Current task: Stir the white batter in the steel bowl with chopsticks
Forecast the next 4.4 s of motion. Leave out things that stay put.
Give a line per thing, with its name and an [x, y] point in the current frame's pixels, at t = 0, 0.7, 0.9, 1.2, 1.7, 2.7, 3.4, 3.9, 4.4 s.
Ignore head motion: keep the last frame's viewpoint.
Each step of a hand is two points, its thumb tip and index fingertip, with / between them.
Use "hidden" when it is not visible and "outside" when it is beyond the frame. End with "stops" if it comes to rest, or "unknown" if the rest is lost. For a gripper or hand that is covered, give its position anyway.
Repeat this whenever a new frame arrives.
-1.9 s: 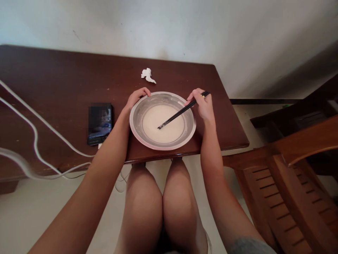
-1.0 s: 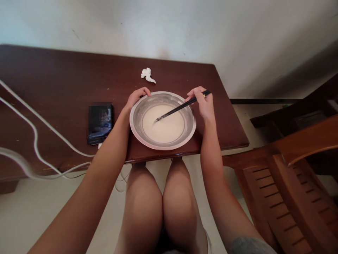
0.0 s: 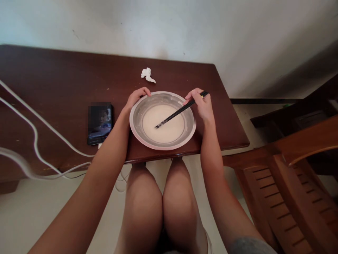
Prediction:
black chopsticks: [182, 110] [183, 109] [184, 104] [182, 107] [188, 107] [183, 105] [182, 106] [188, 107] [181, 109]
right hand: [194, 89]/[187, 99] [195, 88]/[189, 99] [197, 86]/[190, 96] [194, 88]/[188, 97] [200, 85]/[193, 97] [195, 87]/[188, 95] [195, 88]/[188, 97] [200, 85]/[192, 97] [193, 90]/[186, 99]

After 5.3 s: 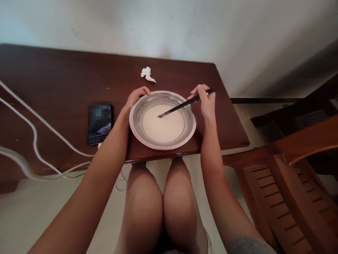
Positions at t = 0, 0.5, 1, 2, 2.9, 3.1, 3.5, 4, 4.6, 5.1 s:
black chopsticks: [185, 104] [185, 107] [181, 107] [182, 108] [187, 103] [181, 110] [180, 108] [185, 103] [180, 109] [187, 103]
right hand: [199, 84]/[191, 94] [197, 85]/[190, 98] [192, 88]/[187, 98] [194, 87]/[188, 98] [199, 84]/[192, 95] [193, 88]/[187, 99] [192, 89]/[186, 98] [198, 84]/[191, 95] [192, 88]/[186, 98] [201, 83]/[192, 95]

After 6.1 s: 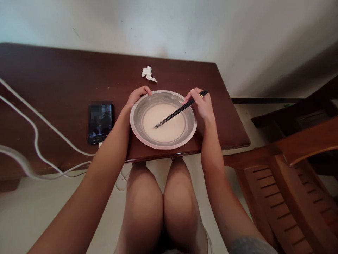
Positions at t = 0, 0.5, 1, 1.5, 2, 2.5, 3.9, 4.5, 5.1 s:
black chopsticks: [181, 109] [189, 105] [183, 110] [183, 105] [189, 106] [182, 110] [181, 109] [184, 110] [186, 105]
right hand: [192, 89]/[187, 99] [202, 84]/[193, 96] [195, 87]/[189, 99] [196, 87]/[190, 97] [201, 84]/[193, 97] [193, 89]/[188, 99] [193, 88]/[187, 98] [195, 87]/[189, 99] [197, 86]/[192, 97]

